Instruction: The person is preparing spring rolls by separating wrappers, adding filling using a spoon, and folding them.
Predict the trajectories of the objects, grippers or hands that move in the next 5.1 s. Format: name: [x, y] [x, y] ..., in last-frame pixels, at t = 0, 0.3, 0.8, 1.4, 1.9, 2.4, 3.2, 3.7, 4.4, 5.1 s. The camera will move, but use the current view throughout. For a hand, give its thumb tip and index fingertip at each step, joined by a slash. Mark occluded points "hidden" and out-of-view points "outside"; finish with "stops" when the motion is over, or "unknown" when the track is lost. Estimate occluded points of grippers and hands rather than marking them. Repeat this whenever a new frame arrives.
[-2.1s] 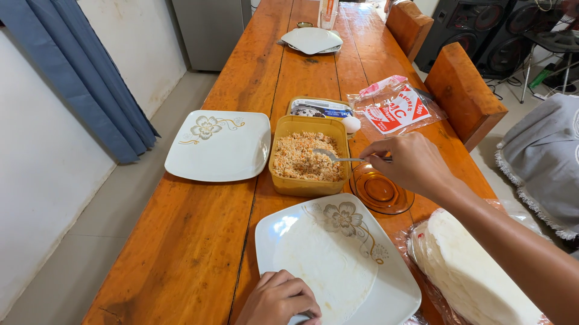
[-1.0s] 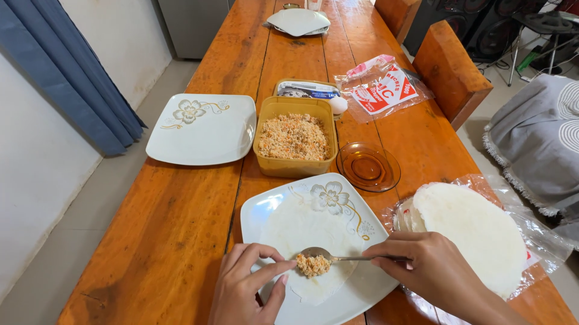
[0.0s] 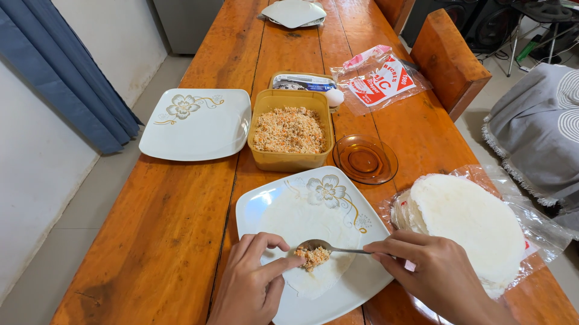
metal spoon: [341, 250] [340, 251] [341, 250] [345, 247] [354, 243] [362, 240] [358, 252] [355, 247] [359, 241] [370, 236]
left hand: [276, 276]/[300, 262] [281, 276]/[305, 262] [279, 273]/[303, 257] [318, 283]/[314, 256] [327, 277]/[321, 258] [333, 276]/[326, 256] [304, 277]/[298, 255] [304, 277]/[299, 254] [310, 275]/[305, 252] [320, 274]/[316, 257]
right hand: [375, 257]/[368, 245] [374, 259]/[367, 249] [375, 257]/[368, 246] [377, 254]/[370, 244] [387, 254]/[381, 242] [397, 251]/[389, 243] [396, 260]/[387, 250] [394, 256]/[384, 247] [395, 251]/[387, 242] [403, 249]/[396, 237]

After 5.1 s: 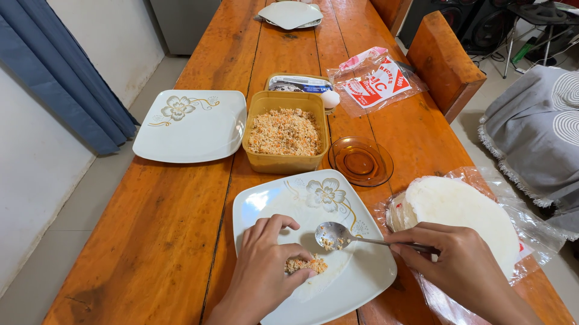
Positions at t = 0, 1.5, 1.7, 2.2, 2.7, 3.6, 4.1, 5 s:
metal spoon: [364, 239] [343, 155] [317, 135] [308, 146] [309, 149] [320, 152] stops
left hand: [313, 278]/[310, 260] [273, 243]/[275, 229] [266, 245]/[269, 231] [269, 258]/[272, 239] [271, 262]/[274, 240] [288, 294]/[291, 273] [295, 297]/[299, 280] [309, 292]/[304, 286]
right hand: [396, 253]/[390, 240] [376, 166]/[369, 154] [348, 138]/[339, 133] [335, 147]/[320, 145] [333, 155]/[319, 137] [341, 317]/[335, 310] [335, 310]/[334, 302] [338, 286]/[337, 279]

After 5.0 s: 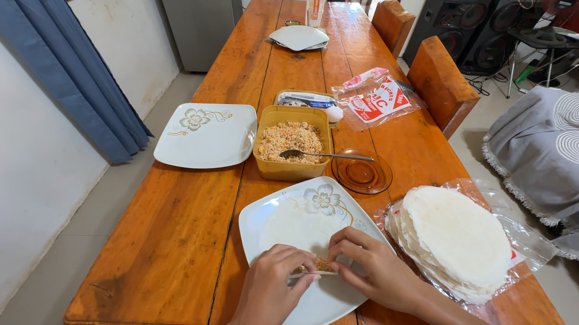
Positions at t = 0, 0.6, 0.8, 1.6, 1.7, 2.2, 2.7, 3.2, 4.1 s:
left hand: [313, 277]/[308, 272] [310, 265]/[306, 260] [311, 261]/[306, 253] [307, 251]/[307, 240] [305, 251]/[306, 238] [308, 269]/[308, 254] [309, 266]/[304, 257] [309, 264]/[304, 256] [306, 254]/[302, 251]
right hand: [339, 273]/[338, 267] [329, 273]/[318, 246] [332, 267]/[318, 240] [338, 264]/[317, 257] [331, 264]/[315, 255] [330, 264]/[317, 252] [325, 266]/[322, 254] [325, 260]/[319, 251] [335, 251]/[318, 248]

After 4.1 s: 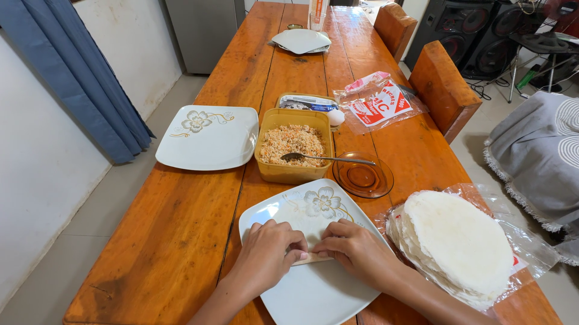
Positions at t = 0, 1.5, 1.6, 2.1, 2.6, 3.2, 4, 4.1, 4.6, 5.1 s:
spring roll wrapper: [308, 239] [307, 233] [306, 233] [306, 233] [316, 232] [316, 233] [314, 231] [313, 231] [307, 227] [302, 235]
left hand: [305, 255]/[301, 252] [302, 252]/[299, 249] [303, 252]/[299, 248] [307, 254]/[308, 233] [308, 246]/[313, 239] [308, 246]/[313, 240] [307, 248]/[311, 241] [307, 247]/[311, 241] [305, 248]/[312, 239] [296, 258]/[293, 241]
right hand: [334, 253]/[317, 249] [325, 249]/[313, 243] [324, 250]/[313, 241] [318, 251]/[313, 242] [338, 247]/[332, 226] [344, 236]/[348, 236] [326, 238]/[337, 218] [325, 242]/[334, 216] [330, 257]/[319, 241] [342, 267]/[318, 245]

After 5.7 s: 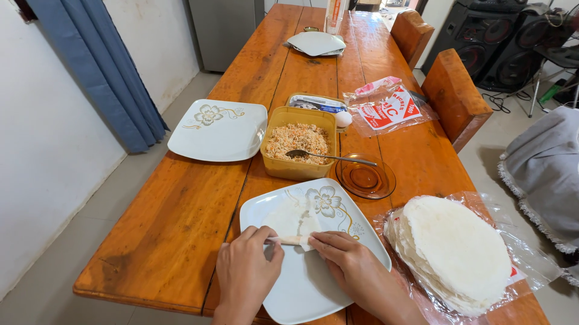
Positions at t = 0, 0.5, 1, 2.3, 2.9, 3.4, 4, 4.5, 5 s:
left hand: [277, 243]/[272, 238] [283, 238]/[273, 236] [286, 246]/[282, 237] [285, 242]/[284, 236] [286, 233]/[284, 226] [285, 226]/[285, 221] [286, 222]/[287, 221] [285, 232]/[289, 226] [284, 233]/[289, 225]
right hand: [326, 260]/[313, 240] [322, 260]/[309, 242] [319, 260]/[307, 243] [317, 244]/[307, 233] [316, 233]/[308, 225] [315, 228]/[308, 218] [319, 232]/[311, 226] stops

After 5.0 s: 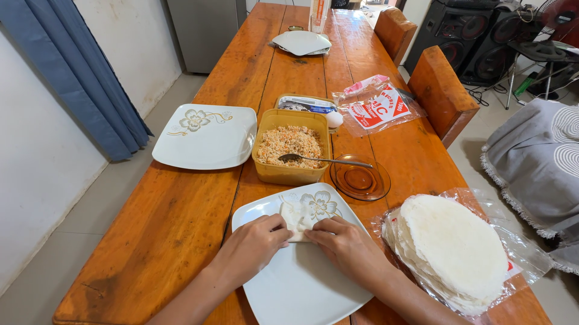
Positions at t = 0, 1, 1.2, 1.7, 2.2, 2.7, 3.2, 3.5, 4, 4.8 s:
spring roll wrapper: [297, 228] [296, 224] [297, 224] [297, 224] [296, 223] [297, 222] [298, 221] [297, 219] [299, 218] [301, 215]
left hand: [284, 245]/[289, 236] [280, 227]/[281, 225] [279, 225]/[281, 224] [283, 222]/[280, 223] [281, 222]/[284, 222] [286, 233]/[285, 223] [281, 224]/[287, 219] [282, 219]/[286, 218] [275, 215]/[297, 212] [292, 220]/[294, 216]
right hand: [321, 245]/[310, 233] [319, 229]/[312, 222] [321, 228]/[315, 224] [321, 227]/[313, 223] [326, 231]/[307, 224] [312, 236]/[305, 223] [314, 227]/[305, 217] [315, 220]/[304, 213] [313, 216]/[307, 212] [321, 286]/[317, 265]

